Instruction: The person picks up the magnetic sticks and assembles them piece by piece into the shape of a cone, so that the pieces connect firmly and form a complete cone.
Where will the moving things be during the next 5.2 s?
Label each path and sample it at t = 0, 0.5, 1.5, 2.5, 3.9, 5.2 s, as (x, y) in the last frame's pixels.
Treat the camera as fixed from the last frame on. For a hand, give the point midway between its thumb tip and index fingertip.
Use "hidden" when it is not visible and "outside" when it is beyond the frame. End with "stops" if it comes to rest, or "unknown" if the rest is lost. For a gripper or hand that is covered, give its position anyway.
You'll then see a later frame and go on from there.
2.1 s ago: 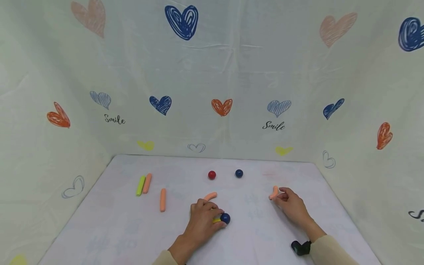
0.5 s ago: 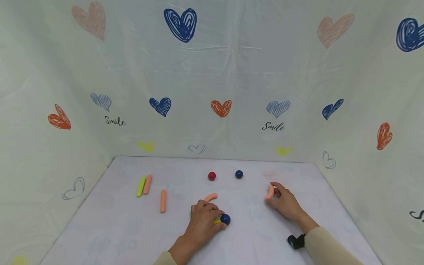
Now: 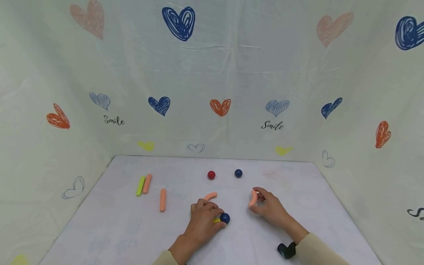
curved peach magnetic stick: (254, 198) (237, 207) (234, 207) (229, 205) (226, 204) (225, 206)
left hand: (223, 222) (223, 221) (223, 222) (211, 201) (205, 206) (203, 207)
right hand: (250, 200) (231, 209) (228, 209) (227, 208) (222, 206) (208, 175)

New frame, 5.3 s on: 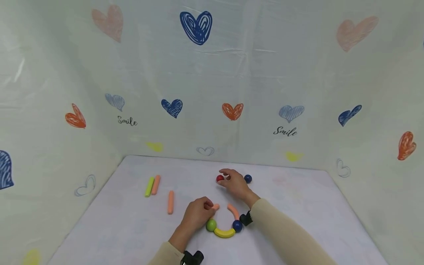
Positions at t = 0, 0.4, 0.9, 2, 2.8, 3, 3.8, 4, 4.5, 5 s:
red magnetic ball: (220, 179) (220, 179) (227, 183) (224, 198) (224, 203) stops
left hand: (212, 211) (212, 211) (212, 211) (212, 211) (212, 212) (213, 213) (212, 213) (212, 216) (213, 225) (213, 229)
right hand: (216, 178) (216, 181) (223, 184) (221, 201) (221, 207) (221, 207) (221, 206) (223, 205) (231, 210) (234, 229)

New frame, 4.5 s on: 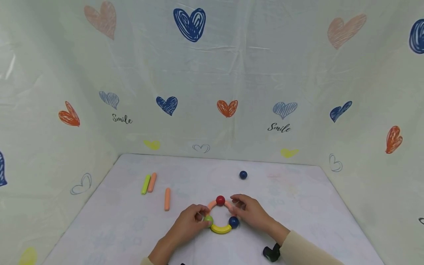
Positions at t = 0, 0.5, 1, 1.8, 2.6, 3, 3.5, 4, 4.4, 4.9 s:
curved peach magnetic stick: (229, 206) (230, 207) (226, 202) (225, 199) stops
curved peach magnetic stick: (211, 205) (211, 206) (209, 209) (208, 212) stops
curved yellow magnetic stick: (221, 230) (221, 230) (228, 226) (230, 223) stops
blue magnetic ball: (233, 222) (234, 222) (235, 213) (234, 207) stops
red magnetic ball: (220, 200) (220, 201) (215, 200) (212, 200) stops
straight peach magnetic stick: (167, 199) (167, 199) (167, 199) (167, 199) (168, 197) (173, 196) (175, 196) (172, 190) (171, 189) (189, 190)
left hand: (209, 220) (209, 225) (213, 227) (185, 203) (166, 195) (170, 196) (170, 196) (168, 192) (168, 191) (187, 191)
right hand: (227, 206) (230, 224) (233, 215) (233, 210) stops

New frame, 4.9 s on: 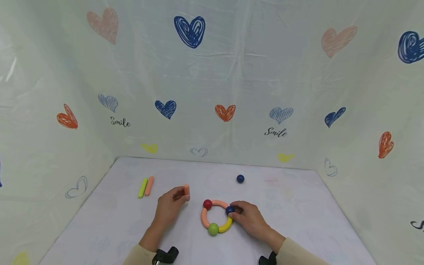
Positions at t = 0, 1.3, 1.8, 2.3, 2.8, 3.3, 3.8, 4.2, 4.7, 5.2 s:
curved peach magnetic stick: (203, 216) (204, 220) (204, 220) (206, 222) (203, 205) (205, 199) stops
curved yellow magnetic stick: (226, 227) (225, 227) (225, 227) (225, 227) (216, 227) (209, 223) stops
blue magnetic ball: (230, 211) (230, 211) (230, 211) (229, 211) (227, 215) (222, 219) stops
green magnetic ball: (213, 229) (212, 229) (212, 229) (212, 228) (203, 220) (199, 211) stops
red magnetic ball: (207, 204) (208, 204) (208, 204) (208, 204) (211, 198) (217, 197) stops
straight peach magnetic stick: (187, 193) (209, 194) (209, 193) (209, 193) (213, 189) (219, 187) stops
left hand: (184, 194) (208, 202) (205, 209) (213, 232) (204, 224) (197, 213) (198, 212) (198, 212) (187, 202) (157, 185)
right hand: (227, 213) (227, 213) (227, 214) (226, 214) (225, 218) (220, 222) stops

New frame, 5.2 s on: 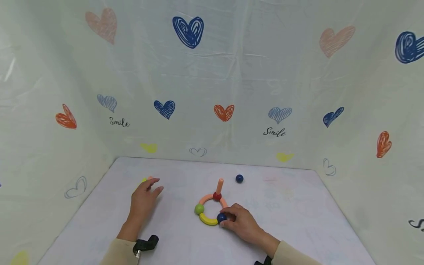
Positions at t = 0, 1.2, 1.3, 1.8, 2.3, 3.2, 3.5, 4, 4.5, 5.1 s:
straight peach magnetic stick: (149, 182) (155, 184) (156, 183) (170, 186) (171, 185) (170, 183) (176, 185) (190, 194) (197, 198) (202, 201)
left hand: (156, 185) (156, 186) (155, 186) (164, 188) (165, 187) (167, 184) (173, 186) (188, 196) (197, 200) (199, 209)

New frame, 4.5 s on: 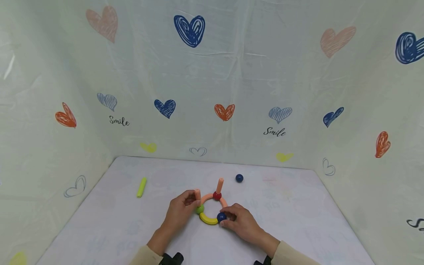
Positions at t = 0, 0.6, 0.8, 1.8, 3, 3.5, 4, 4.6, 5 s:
curved peach magnetic stick: (224, 202) (224, 202) (224, 202) (224, 202) (223, 209) (221, 214) (219, 216) (214, 222) (213, 222)
curved peach magnetic stick: (206, 197) (206, 197) (206, 197) (206, 197) (212, 195) (213, 194) (213, 195) (219, 200) (218, 199)
curved yellow magnetic stick: (208, 220) (208, 220) (208, 220) (208, 220) (200, 213) (200, 212) (200, 211) (201, 202) (200, 201)
blue magnetic ball: (222, 217) (222, 217) (221, 217) (222, 217) (209, 219) (209, 217) (207, 217) (200, 216) (200, 215)
green magnetic ball: (200, 209) (198, 207) (198, 206) (199, 208) (201, 198) (202, 197) (202, 196) (208, 196) (208, 196)
red magnetic ball: (217, 196) (217, 196) (217, 196) (217, 196) (223, 200) (223, 201) (223, 201) (223, 211) (223, 211)
straight peach magnetic stick: (220, 185) (220, 185) (220, 185) (220, 185) (226, 191) (226, 192) (227, 194) (227, 204) (226, 203)
straight peach magnetic stick: (197, 197) (202, 200) (202, 200) (201, 197) (203, 189) (203, 188) (204, 187) (210, 187) (210, 187)
left hand: (197, 199) (199, 208) (199, 208) (200, 206) (197, 207) (209, 216) (207, 220) (203, 219) (202, 219)
right hand: (218, 221) (218, 220) (218, 220) (218, 220) (211, 226) (226, 207) (220, 205) (221, 215) (220, 215)

